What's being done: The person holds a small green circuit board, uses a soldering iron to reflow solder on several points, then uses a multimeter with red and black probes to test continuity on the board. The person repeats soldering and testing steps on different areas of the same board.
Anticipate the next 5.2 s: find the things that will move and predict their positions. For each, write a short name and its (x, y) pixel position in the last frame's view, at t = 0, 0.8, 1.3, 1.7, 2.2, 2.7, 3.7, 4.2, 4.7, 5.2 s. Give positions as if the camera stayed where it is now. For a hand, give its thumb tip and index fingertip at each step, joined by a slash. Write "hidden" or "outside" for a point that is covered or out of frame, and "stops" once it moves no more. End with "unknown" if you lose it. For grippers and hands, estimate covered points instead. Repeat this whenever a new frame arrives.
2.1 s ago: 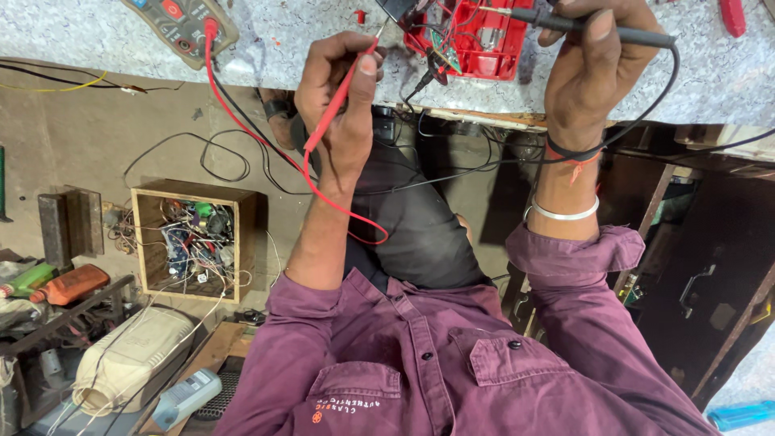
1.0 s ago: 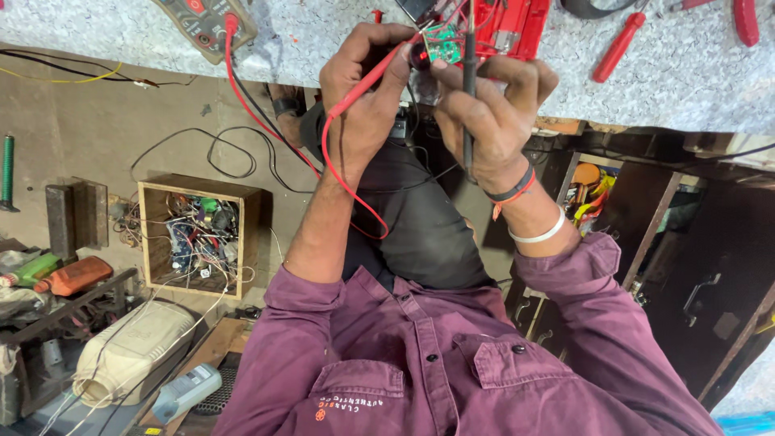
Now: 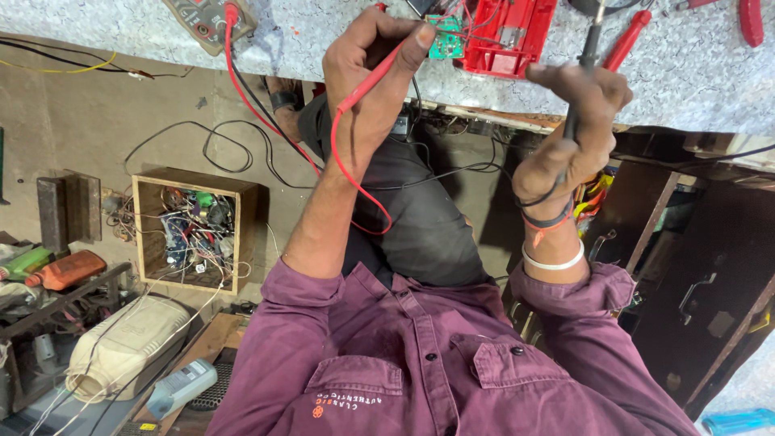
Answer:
black multimeter probe: (584, 75) (516, 131) (513, 130) (508, 129) (503, 138) (528, 108) (520, 102) (519, 102) (518, 105) (525, 108)
right hand: (560, 144)/(570, 67) (487, 103)/(491, 87) (483, 101)/(488, 87) (480, 101)/(485, 85) (471, 112)/(482, 91) (469, 73)/(473, 64) (456, 75)/(464, 58) (459, 78)/(464, 61) (452, 79)/(459, 63) (457, 82)/(468, 69)

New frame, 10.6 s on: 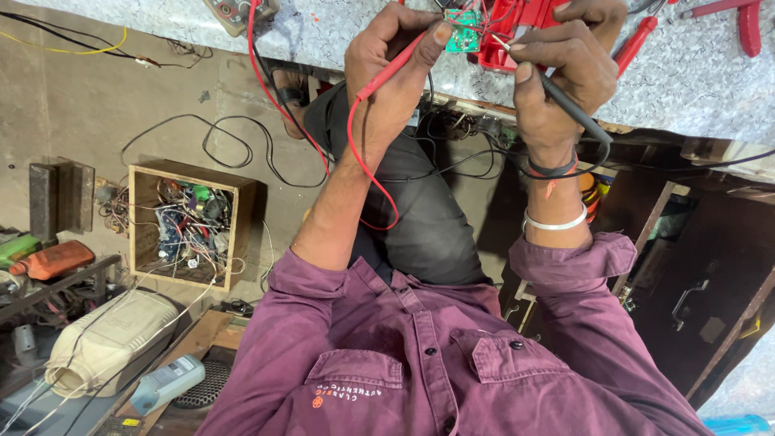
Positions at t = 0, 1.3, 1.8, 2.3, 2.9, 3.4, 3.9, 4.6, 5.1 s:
black multimeter probe: (563, 99) (539, 98) (539, 99) (538, 97) (557, 90) (540, 95) stops
right hand: (511, 59)/(517, 51) (484, 64)/(489, 55) (480, 66)/(486, 54) (481, 64)/(484, 54) (502, 51)/(508, 45) (484, 60)/(486, 50) stops

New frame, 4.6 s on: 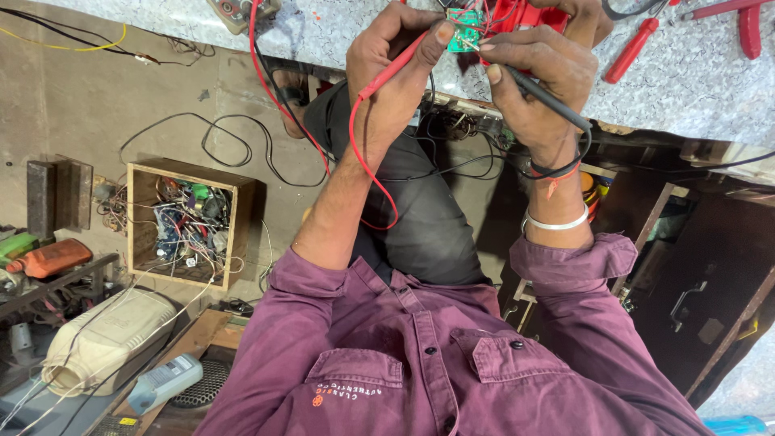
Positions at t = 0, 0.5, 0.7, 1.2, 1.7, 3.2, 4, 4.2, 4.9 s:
red multimeter probe: (394, 65) (395, 65) (395, 65) (397, 66) (396, 66) (376, 69) (367, 82) (381, 82) (416, 55)
black multimeter probe: (542, 96) (542, 96) (543, 95) (543, 96) (543, 96) (599, 80) (545, 112) (542, 115) (549, 107)
small green circuit board: (464, 31) (464, 31) (464, 31) (466, 32) (465, 32) (444, 33) (435, 53) (449, 49) (479, 27)
left hand: (451, 33)/(441, 27) (452, 34)/(439, 26) (451, 33)/(439, 28) (453, 32)/(442, 25) (453, 32)/(441, 24) (426, 32)/(419, 28) (416, 55)/(409, 50) (436, 50)/(426, 45) (470, 25)/(451, 22)
right hand: (487, 61)/(489, 51) (490, 63)/(489, 52) (490, 64)/(489, 50) (482, 63)/(487, 51) (484, 61)/(490, 51) (572, 21)/(570, 14) (497, 80)/(498, 71) (493, 85)/(492, 81) (517, 67)/(517, 46)

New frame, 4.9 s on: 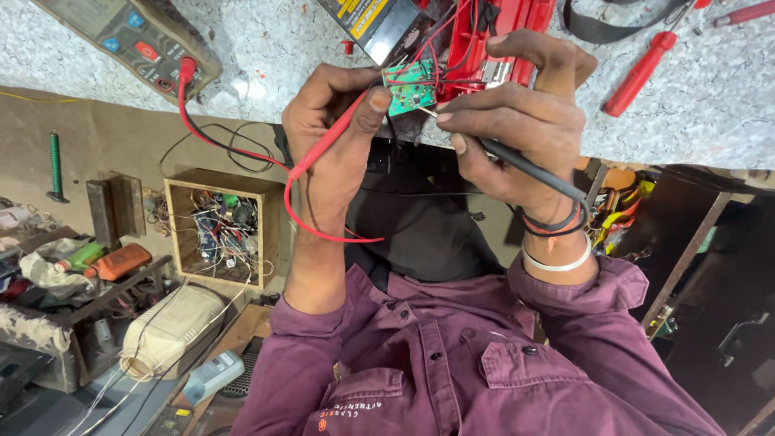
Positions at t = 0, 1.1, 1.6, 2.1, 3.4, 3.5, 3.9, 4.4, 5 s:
red multimeter probe: (332, 134) (323, 139) (309, 155) (300, 183) (260, 209) (266, 202) (288, 174) (311, 197) (292, 181)
black multimeter probe: (518, 161) (518, 165) (556, 172) (697, 106) (729, 117) stops
small green circuit board: (408, 87) (400, 92) (387, 108) (379, 134) (395, 168) stops
left hand: (387, 96)/(376, 84) (382, 97)/(373, 87) (374, 108)/(368, 94) (368, 124)/(361, 110) (296, 126)/(288, 97) (299, 120)/(289, 96) (321, 116)/(292, 82) (298, 134)/(292, 92) (296, 149)/(275, 119)
right hand: (453, 140)/(445, 120) (452, 133)/(445, 116) (500, 121)/(506, 101) (710, 82)/(734, 64) outside outside outside outside outside

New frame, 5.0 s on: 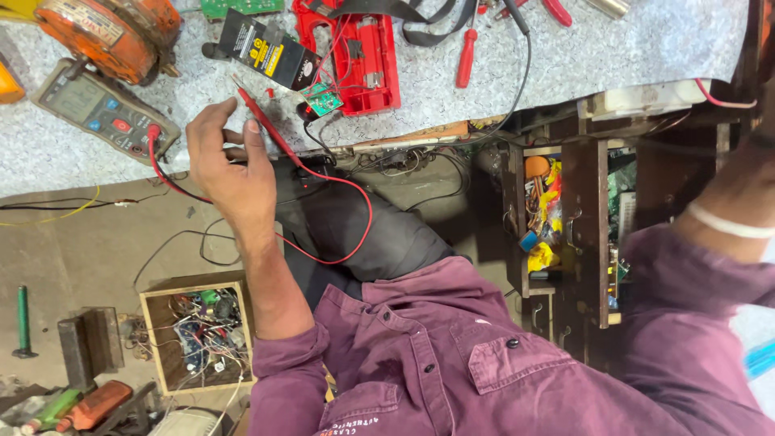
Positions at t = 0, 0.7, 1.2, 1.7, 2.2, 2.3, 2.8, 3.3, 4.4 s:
red and black soldering iron: hidden (527, 65) (569, 71) (482, 118) (444, 124) (446, 123) (438, 125) (435, 128) (489, 112)
left hand: (253, 125)/(233, 102) (375, 78)/(300, 30) (286, 76)/(254, 53) (314, 107)/(278, 88) (333, 114)/(299, 85) (340, 114)/(302, 86) (329, 106)/(302, 82) stops
right hand: (730, 44)/(751, 37) (579, 67)/(550, 70) (620, 66)/(576, 67) (501, 134)/(502, 119) (448, 143)/(462, 120) (448, 140)/(462, 118) (441, 145)/(454, 120) (440, 147)/(452, 125) (499, 137)/(510, 110)

